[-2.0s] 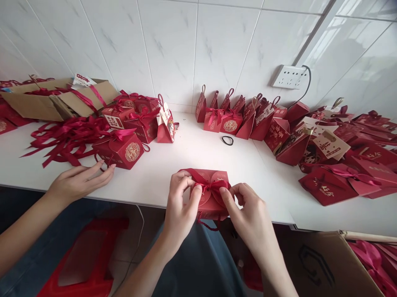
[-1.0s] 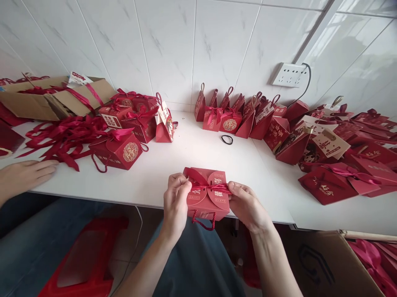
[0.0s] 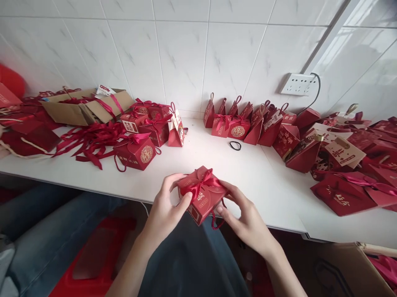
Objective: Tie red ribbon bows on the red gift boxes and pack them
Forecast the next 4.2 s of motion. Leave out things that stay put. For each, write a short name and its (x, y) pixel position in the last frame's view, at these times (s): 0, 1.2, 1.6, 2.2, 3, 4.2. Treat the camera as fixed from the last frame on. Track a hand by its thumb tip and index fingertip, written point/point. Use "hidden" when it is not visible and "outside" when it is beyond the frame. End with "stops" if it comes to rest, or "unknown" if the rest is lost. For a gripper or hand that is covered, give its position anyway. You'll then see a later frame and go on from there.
red gift box with gold characters and ribbon bow: (202, 195) (207, 198) (209, 198) stops
left hand: (189, 189)/(184, 174) (187, 176)/(193, 179) (211, 188)/(215, 187) (212, 187)/(211, 187) (211, 181)/(213, 185) (193, 179)/(184, 194)
right hand: (219, 208)/(218, 182) (242, 199)/(239, 208) (224, 203)/(229, 213) (221, 226)/(220, 248) (215, 213)/(206, 214) (230, 180)/(232, 195)

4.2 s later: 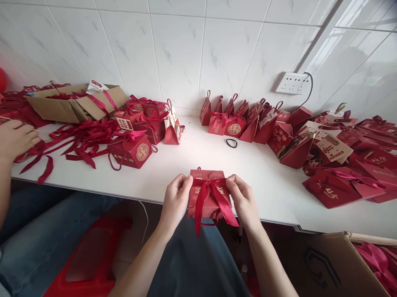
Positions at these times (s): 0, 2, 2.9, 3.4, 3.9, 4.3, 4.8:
red gift box with gold characters and ribbon bow: (208, 195) (210, 193) (223, 194) (234, 205) (240, 208) (240, 211) (242, 213)
left hand: (191, 177)/(182, 192) (185, 163)/(186, 177) (220, 206)/(221, 210) (247, 236)/(255, 242) (261, 242)/(269, 255) (255, 254)/(267, 259) (258, 263)/(270, 268)
right hand: (228, 177)/(230, 192) (263, 211)/(259, 209) (218, 220)/(253, 175) (228, 230)/(278, 188) (232, 239)/(290, 191) (235, 241)/(296, 194) (237, 245)/(299, 198)

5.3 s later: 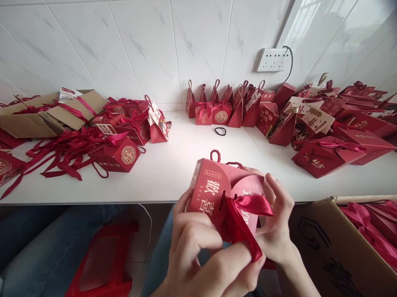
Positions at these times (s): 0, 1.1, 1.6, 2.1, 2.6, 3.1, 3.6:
red gift box with gold characters and ribbon bow: (226, 198) (282, 173) (253, 181) (254, 194) (269, 200) (331, 208) hidden
left hand: (241, 242)/(250, 245) (224, 197)/(220, 206) (195, 176)/(197, 177) (231, 195)/(236, 197) (258, 232)/(277, 236) (240, 172)/(238, 173) (243, 183)/(242, 175)
right hand: (226, 228)/(269, 175) (315, 168)/(265, 163) (256, 203)/(302, 160) (253, 212)/(304, 169) (263, 221)/(333, 178) (320, 236)/outside unknown

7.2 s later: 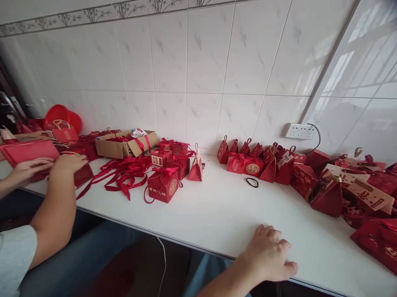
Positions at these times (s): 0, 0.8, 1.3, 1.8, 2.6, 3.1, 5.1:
red gift box with gold medallion, ribbon and red cords: (163, 185) (164, 185) (200, 186) (248, 183) (240, 188) (241, 193) (244, 192)
left hand: (298, 270)/(292, 250) (168, 189)/(145, 176) (205, 204)/(177, 175) (249, 202)/(229, 171) (233, 176)/(226, 166) (238, 182)/(232, 173) (146, 195)/(153, 198)

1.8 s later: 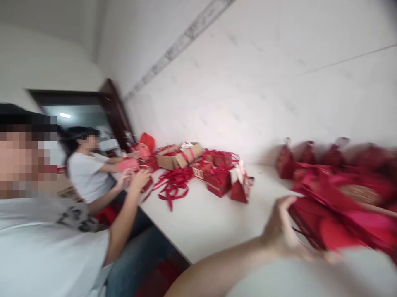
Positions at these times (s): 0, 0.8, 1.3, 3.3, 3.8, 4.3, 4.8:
red gift box with gold medallion, ribbon and red cords: (338, 221) (317, 227) (319, 236) (323, 240) (330, 249) (325, 261) (329, 272)
left hand: (339, 265)/(288, 196) (293, 206)/(281, 187) (306, 219)/(293, 200) (177, 212)/(186, 215) (297, 207)/(303, 214) (291, 205)/(297, 212) (309, 231)/(316, 217)
right hand: (331, 207)/(318, 198) (351, 220)/(329, 202) (390, 225)/(352, 210) outside (345, 225)/(344, 229) (349, 223)/(358, 238) (348, 223)/(367, 243)

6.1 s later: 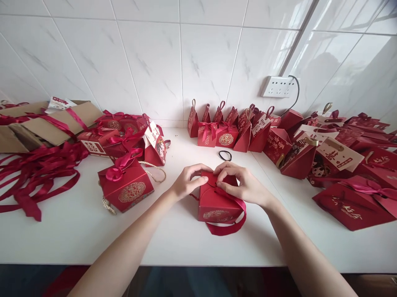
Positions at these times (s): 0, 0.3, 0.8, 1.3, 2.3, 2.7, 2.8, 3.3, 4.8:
left hand: (209, 179)/(214, 175) (209, 179)/(214, 175) (209, 179)/(215, 176) (208, 180)/(215, 176) (214, 185)/(222, 176) (217, 184)/(221, 178) (217, 185)/(221, 178) (215, 181)/(219, 176) (215, 181)/(220, 180)
right hand: (220, 184)/(221, 189) (220, 182)/(220, 188) (221, 183)/(223, 191) (221, 182)/(223, 189) (222, 181)/(224, 187) (221, 181)/(224, 186) (219, 181)/(223, 187) (221, 176)/(222, 179) (221, 179)/(223, 186)

